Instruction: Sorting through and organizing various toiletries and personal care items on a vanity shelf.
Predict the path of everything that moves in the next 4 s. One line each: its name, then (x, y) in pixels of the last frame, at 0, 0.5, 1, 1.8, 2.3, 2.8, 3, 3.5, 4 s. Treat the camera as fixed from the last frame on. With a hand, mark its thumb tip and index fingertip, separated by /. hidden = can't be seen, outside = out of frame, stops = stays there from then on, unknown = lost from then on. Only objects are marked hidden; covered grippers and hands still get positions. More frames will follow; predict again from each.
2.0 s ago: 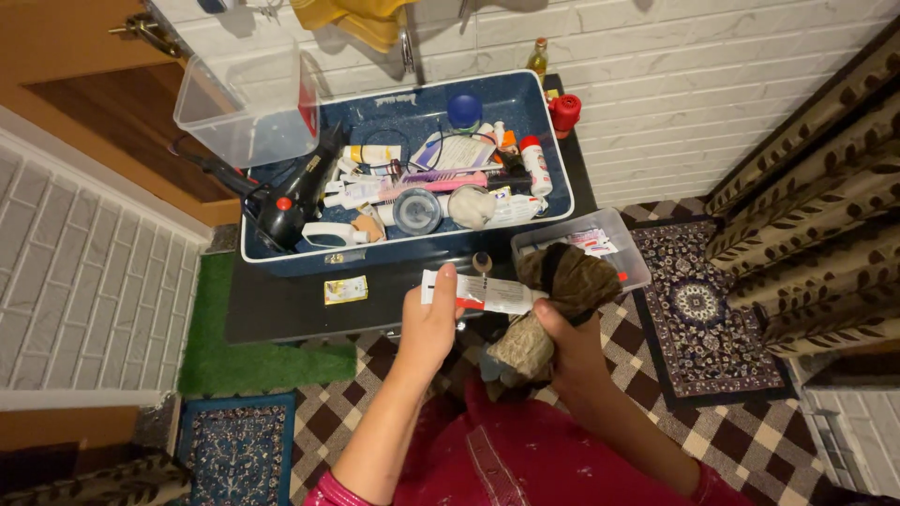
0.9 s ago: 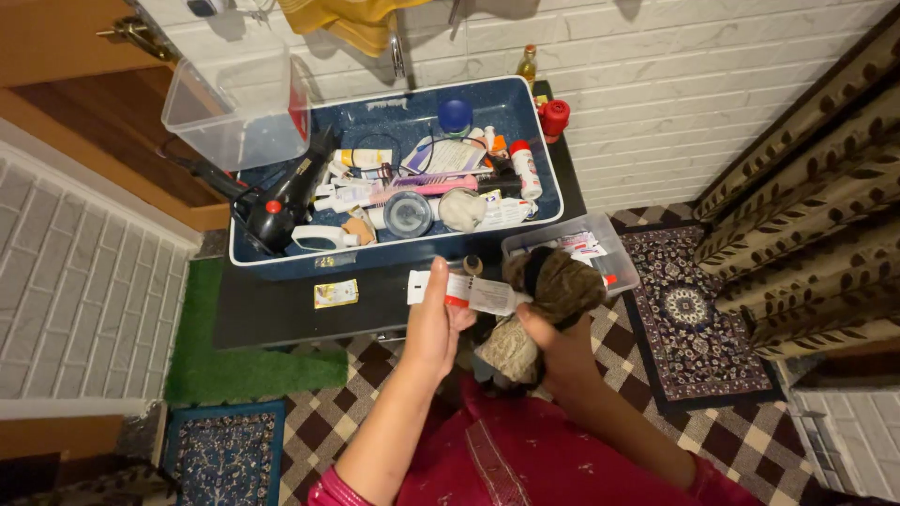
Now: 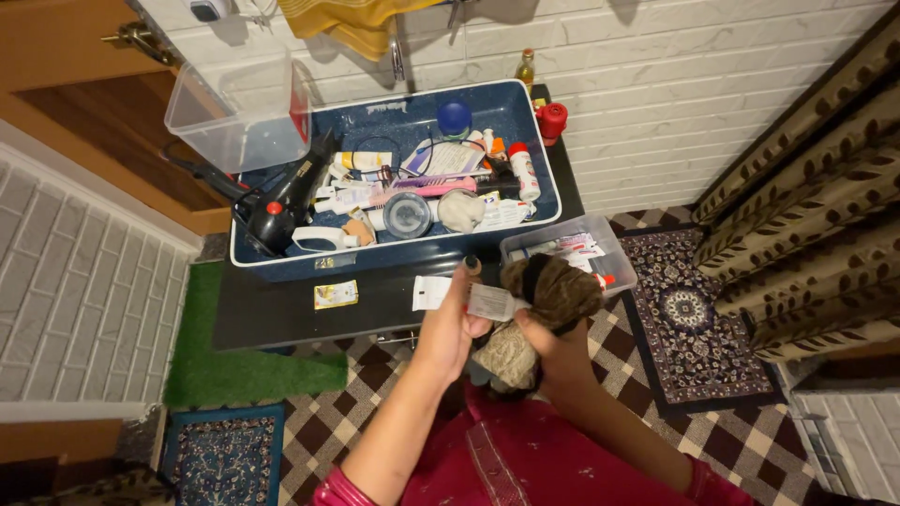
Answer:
white ointment tube with red label: (472, 298) (487, 311) (481, 300) (489, 294) (513, 309) (537, 283) (561, 279) (568, 285) (568, 285)
brown and black cloth: (544, 305) (539, 314) (543, 312) (556, 310) (580, 316) (663, 346) (665, 345) (645, 313) (548, 345)
left hand: (459, 268)/(474, 279) (483, 282)/(472, 288) (484, 275)/(484, 307) (469, 277)/(483, 308) (485, 299)/(493, 319) (511, 291)/(512, 294) (544, 281)/(542, 281) (608, 365)/(598, 286) (465, 317)/(472, 296)
right hand: (518, 317)/(525, 287) (510, 328)/(523, 300) (522, 324)/(528, 290) (537, 315)/(546, 287) (578, 301)/(581, 276) (693, 317)/(675, 318) (690, 316)/(664, 316) (630, 333)/(652, 295) (678, 305)/(590, 288)

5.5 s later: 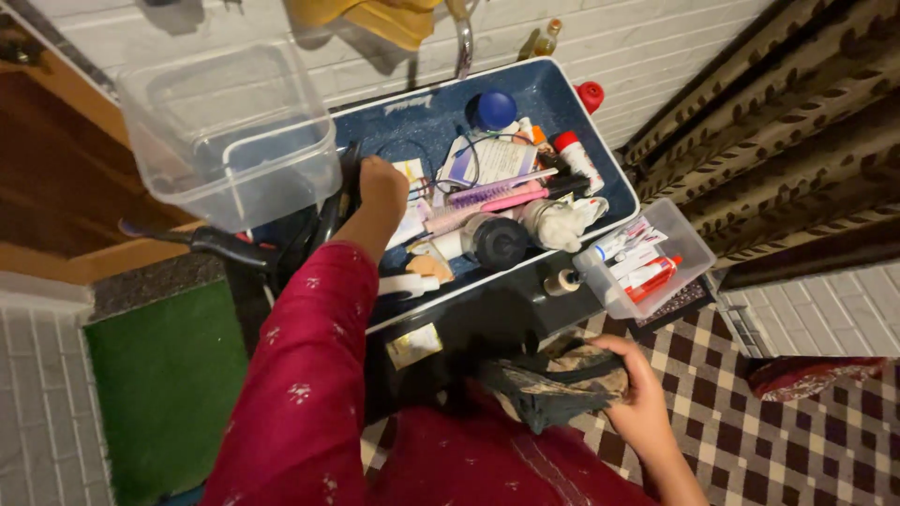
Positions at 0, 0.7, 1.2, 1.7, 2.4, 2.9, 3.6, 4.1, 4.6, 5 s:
brown and black cloth: (554, 385) (577, 361) (548, 348) (552, 376) (555, 367) (557, 352) (531, 373) (559, 315) (528, 369) (604, 310)
white and yellow cream tube: (409, 174) (433, 199) (454, 220) (540, 275) (559, 269) (539, 306) (514, 276) (516, 349) (523, 301) (532, 340)
left hand: (394, 183)/(390, 180) (412, 156)/(410, 141) (476, 267)/(453, 239) (519, 326)/(525, 292) (526, 338)/(531, 282) (539, 353)/(528, 279) (494, 300)/(504, 242) (518, 326)/(531, 266) (489, 307)/(524, 256) (509, 329)/(543, 285)
right hand: (584, 386)/(595, 346) (602, 358)/(610, 319) (579, 337)/(592, 300) (552, 358)/(577, 314) (560, 364)/(618, 291) (534, 352)/(585, 280) (520, 387)/(540, 328) (552, 315)/(578, 267) (524, 385)/(541, 330) (593, 297)/(628, 248)

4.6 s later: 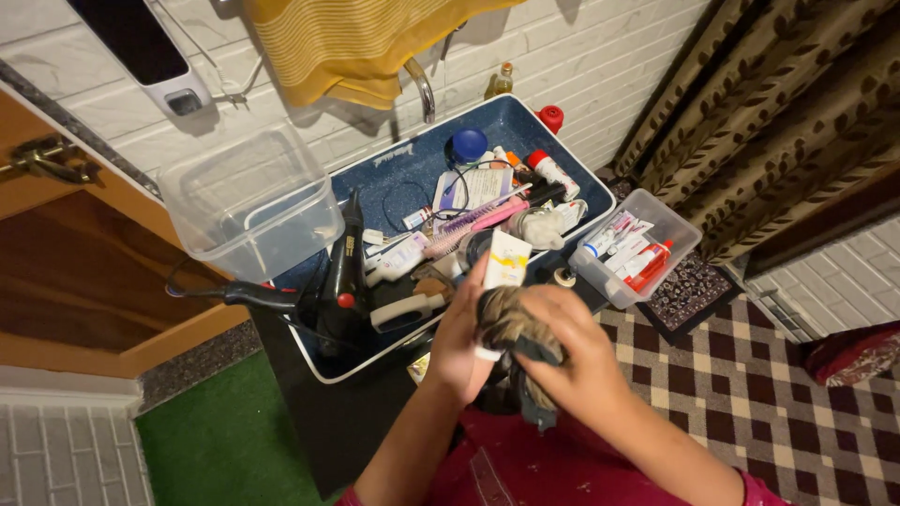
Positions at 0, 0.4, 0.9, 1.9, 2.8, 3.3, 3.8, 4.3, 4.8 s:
brown and black cloth: (516, 337) (573, 277) (548, 325) (533, 289) (508, 370) (515, 304) (522, 303) (567, 309) (539, 299)
white and yellow cream tube: (502, 281) (516, 313) (511, 317) (505, 338) (483, 281) (490, 364) (497, 359) (514, 346) (506, 379)
left hand: (471, 287)/(500, 247) (491, 303)/(520, 267) (494, 290)/(508, 259) (489, 290)/(518, 269) (454, 283)/(483, 247) (502, 318)/(509, 285) (504, 326)/(513, 293) (511, 326)/(528, 294) (518, 345)/(529, 308)
right hand: (517, 353)/(519, 301) (562, 268)/(581, 221) (564, 279)/(565, 249) (528, 283)/(545, 233) (512, 376)/(515, 316) (517, 308)/(524, 255) (536, 317)/(534, 267) (571, 275)/(576, 244) (529, 300)/(539, 236)

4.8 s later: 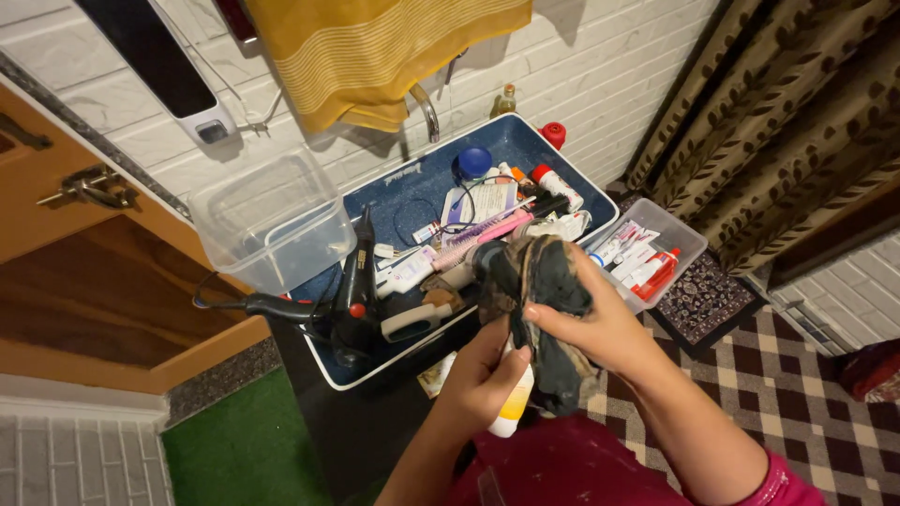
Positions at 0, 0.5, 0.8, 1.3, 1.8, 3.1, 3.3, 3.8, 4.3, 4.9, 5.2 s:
brown and black cloth: (543, 309) (559, 342) (550, 334) (541, 324) (570, 332) (548, 388) (551, 393) (630, 380) (706, 370) (741, 294) (740, 281)
white and yellow cream tube: (513, 388) (506, 397) (506, 397) (506, 381) (505, 346) (490, 305) (505, 291) (606, 277) (654, 271) (652, 271) (696, 266)
left hand: (523, 354)/(534, 318) (526, 364)/(541, 350) (524, 364)/(535, 349) (523, 363)/(520, 352) (498, 328)/(509, 282) (437, 270)/(475, 241) (507, 256)/(521, 216) (575, 230)/(623, 215) (602, 230)/(642, 228) (603, 233)/(630, 233) (711, 236)/(704, 230)
right hand: (532, 310)/(541, 249) (549, 326)/(538, 277) (538, 306)/(533, 272) (530, 298)/(525, 265) (576, 264)/(547, 263) (567, 325)/(531, 339) (576, 330)/(539, 332) (644, 328)/(625, 320) (703, 334)/(685, 313) (786, 279)/(744, 277) (716, 322)/(738, 256)

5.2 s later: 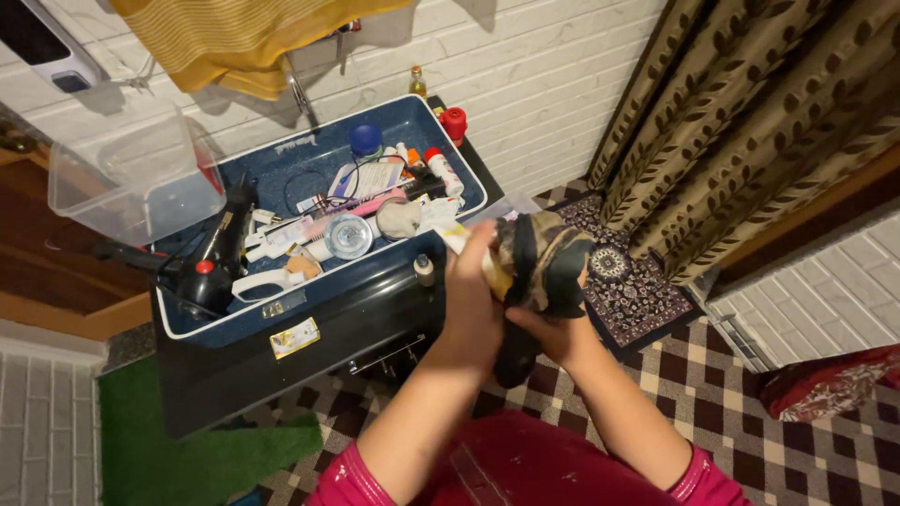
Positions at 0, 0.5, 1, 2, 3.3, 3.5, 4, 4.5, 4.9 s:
brown and black cloth: (539, 274) (554, 281) (608, 264) (574, 271) (461, 370) (421, 377) (316, 345) (279, 326) (289, 322)
white and yellow cream tube: (475, 253) (486, 239) (499, 243) (500, 216) (362, 283) (273, 289) (149, 298) (155, 307) (167, 309)
left hand: (484, 225)/(492, 219) (524, 237)/(535, 237) (490, 209)/(511, 213) (499, 201)/(520, 174) (395, 287)/(382, 246) (296, 292)/(290, 250) (123, 294)/(152, 260) (142, 301)/(166, 270) (159, 304)/(186, 268)
right hand: (512, 312)/(541, 250) (535, 277)/(555, 255) (655, 204)/(572, 200) (573, 291)/(567, 266) (469, 307)/(437, 317) (419, 311)/(396, 319) (314, 356)/(304, 347) (259, 347)/(257, 321) (269, 344)/(268, 322)

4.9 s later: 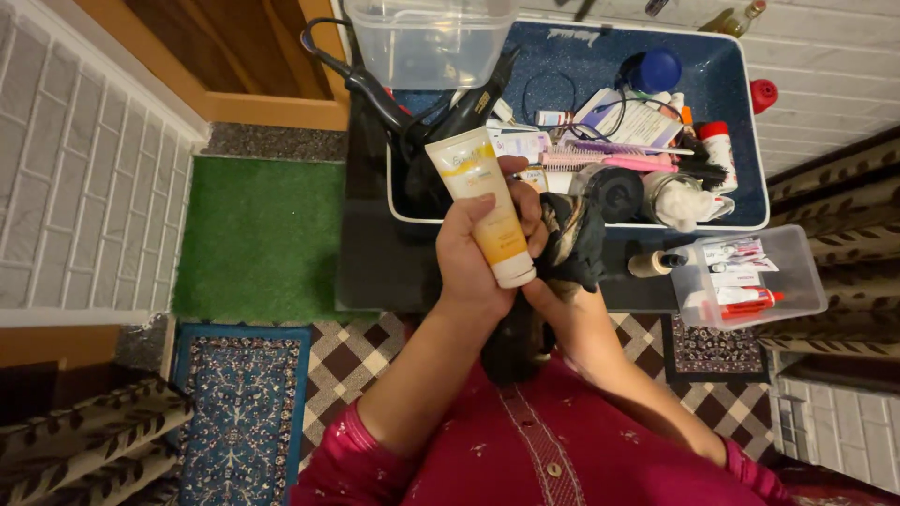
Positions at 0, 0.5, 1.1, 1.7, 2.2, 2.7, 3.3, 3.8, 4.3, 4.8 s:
brown and black cloth: (555, 267) (554, 268) (499, 251) (509, 245) (498, 263) (487, 293) (522, 272) (541, 224) (523, 242) (495, 299)
white and yellow cream tube: (482, 205) (487, 205) (455, 178) (468, 238) (478, 290) (477, 223) (488, 233) (508, 280) (490, 279) (474, 223)
left hand: (485, 199)/(519, 165) (499, 205)/(528, 167) (441, 200)/(467, 181) (473, 228)/(514, 217) (444, 218)/(513, 204) (427, 209)/(495, 198) (461, 210)/(477, 187) (482, 256)/(527, 222) (464, 237)/(520, 225) (462, 229)/(488, 204)
right hand: (526, 280)/(523, 250) (530, 278)/(523, 251) (517, 235)/(506, 179) (498, 215)/(516, 172) (489, 254)/(508, 210) (483, 294)/(500, 246) (534, 253)/(545, 208) (537, 223)/(561, 192) (511, 238)/(535, 201) (488, 299)/(501, 247)

